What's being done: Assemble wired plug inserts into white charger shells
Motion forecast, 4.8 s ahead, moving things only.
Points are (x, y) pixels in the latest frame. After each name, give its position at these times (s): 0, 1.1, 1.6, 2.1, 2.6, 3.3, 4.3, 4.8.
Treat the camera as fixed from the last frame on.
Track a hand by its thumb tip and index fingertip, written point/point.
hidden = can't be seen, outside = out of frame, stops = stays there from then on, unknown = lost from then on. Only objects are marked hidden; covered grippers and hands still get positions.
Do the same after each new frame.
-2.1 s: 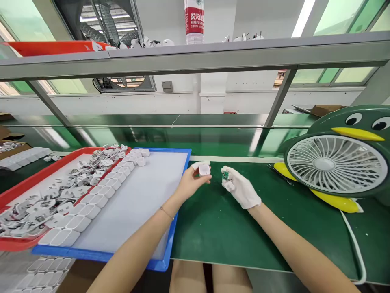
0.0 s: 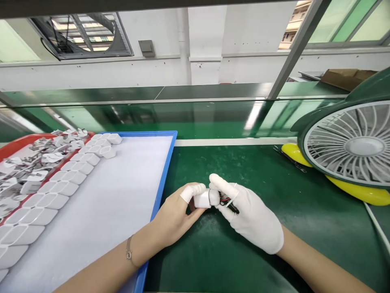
white charger shell: (202, 199) (207, 212) (208, 215) (192, 195) (193, 196) (190, 191) (181, 190) (187, 187)
wired plug insert with circuit board: (218, 198) (206, 191) (209, 198) (188, 182) (190, 181) (185, 176) (169, 175) (171, 176)
black tweezers: (289, 159) (289, 159) (289, 159) (289, 159) (289, 159) (289, 159) (250, 160) (231, 204)
left hand: (204, 205)/(206, 192) (213, 210)/(205, 209) (217, 219)/(207, 213) (193, 183)/(199, 194) (194, 184)/(197, 194) (192, 182)/(195, 189) (178, 179)/(183, 182) (182, 181)/(185, 179)
right hand: (223, 201)/(212, 178) (206, 215)/(210, 198) (207, 225)/(208, 209) (208, 206)/(202, 195) (213, 197)/(207, 193) (249, 163)/(247, 147) (249, 158)/(246, 158) (222, 178)/(211, 181)

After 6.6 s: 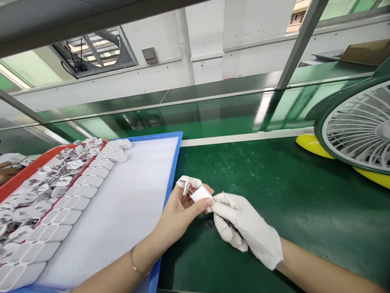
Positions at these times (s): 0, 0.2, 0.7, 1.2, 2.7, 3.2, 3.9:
white charger shell: (202, 196) (205, 197) (208, 197) (197, 206) (197, 206) (206, 214) (208, 215)
wired plug insert with circuit board: (187, 188) (191, 192) (192, 193) (200, 222) (208, 222) (219, 224) (222, 221)
black tweezers: hidden hidden hidden (254, 200) hidden (225, 211) (228, 207)
left hand: (213, 198)/(204, 191) (217, 199)/(209, 195) (219, 200)/(213, 196) (197, 213)/(201, 188) (193, 209)/(202, 190) (194, 216)/(203, 200) (196, 212)/(209, 204)
right hand: (208, 202)/(212, 217) (212, 202)/(214, 217) (213, 202)/(216, 218) (223, 195)/(215, 182) unknown

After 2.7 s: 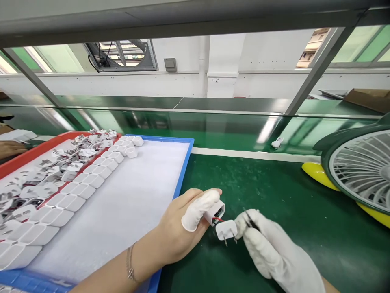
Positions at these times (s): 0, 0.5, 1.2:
white charger shell: (215, 211) (221, 220) (223, 222)
wired plug insert with circuit board: (225, 228) (231, 233) (233, 231)
left hand: (208, 214)/(224, 196) (207, 221)/(220, 206) (209, 217)/(226, 211)

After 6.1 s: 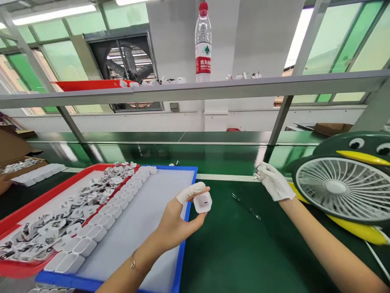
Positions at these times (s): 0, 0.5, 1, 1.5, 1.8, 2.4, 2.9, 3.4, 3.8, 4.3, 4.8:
white charger shell: (203, 202) (209, 200) (221, 212) (218, 211) (215, 206) (224, 222) (225, 223) (225, 224) (223, 218) (224, 220) (226, 224)
wired plug insert with circuit board: (259, 173) (246, 198) (243, 211) (243, 212) (242, 214) (237, 219) (236, 221) (236, 221) (240, 215) (237, 217) (238, 220)
left hand: (204, 210)/(205, 185) (215, 200)/(212, 192) (222, 218)/(224, 203) (220, 217)/(222, 203) (219, 211)/(218, 198) (224, 228)/(229, 212) (226, 228)/(229, 219) (225, 227)/(227, 219) (222, 222)/(223, 215) (223, 226)/(226, 213) (225, 227)/(229, 217)
right hand: (260, 164)/(255, 162) (247, 197)/(244, 188) (239, 214)/(237, 201) (241, 206)/(237, 195) (239, 213)/(235, 203) (240, 226)/(235, 205) (240, 225)/(230, 209) (240, 225)/(231, 203) (240, 221)/(232, 207) (240, 225)/(238, 198) (239, 226)/(232, 201)

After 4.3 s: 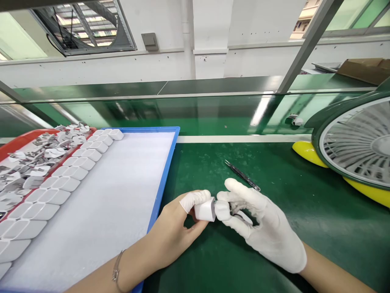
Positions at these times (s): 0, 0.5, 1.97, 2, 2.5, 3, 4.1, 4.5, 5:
black tweezers: (243, 175) (243, 175) (243, 175) (243, 175) (243, 175) (243, 175) (232, 206) (229, 212) (233, 209)
white charger shell: (205, 210) (208, 216) (220, 232) (220, 232) (212, 217) (209, 222) (196, 202) stops
wired plug insert with circuit board: (226, 211) (227, 215) (225, 208) (222, 206) (216, 229) (214, 244) (208, 213) (207, 217) (208, 208)
left hand: (203, 216)/(209, 201) (206, 218)/(214, 207) (226, 238)/(218, 228) (226, 238)/(218, 229) (221, 235)/(208, 199) (210, 232)/(198, 194) (200, 209)/(198, 186) stops
right hand: (230, 217)/(231, 184) (228, 217)/(219, 190) (224, 237)/(226, 227) (224, 238)/(225, 228) (215, 230)/(227, 188) (227, 204)/(222, 183) (234, 206)/(228, 197) (233, 211)/(225, 203) (235, 208)/(229, 201)

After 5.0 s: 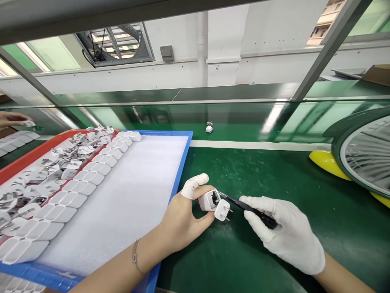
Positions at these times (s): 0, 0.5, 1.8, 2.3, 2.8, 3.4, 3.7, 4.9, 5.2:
black tweezers: (249, 209) (247, 210) (245, 185) (249, 201) stops
white charger shell: (210, 200) (211, 203) (183, 182) (193, 188) (183, 184) (171, 180) (176, 180) (200, 219) (203, 215)
wired plug insert with circuit board: (221, 208) (223, 212) (172, 168) (181, 175) (171, 170) (159, 164) (163, 167) (208, 247) (207, 240)
left hand: (211, 208)/(213, 187) (213, 210)/(212, 184) (180, 170)/(184, 174) (191, 174)/(196, 179) (185, 182)/(196, 179) (166, 169)/(172, 172) (172, 171)/(175, 172) (204, 222)/(212, 210) (203, 219)/(208, 204)
right hand: (249, 211)/(243, 203) (247, 209)/(241, 201) (249, 185)/(246, 182) (245, 189)/(241, 172) (141, 203)/(139, 157) (197, 152)/(193, 133) (213, 181)/(206, 169) (214, 188)/(209, 177) (214, 188)/(208, 177)

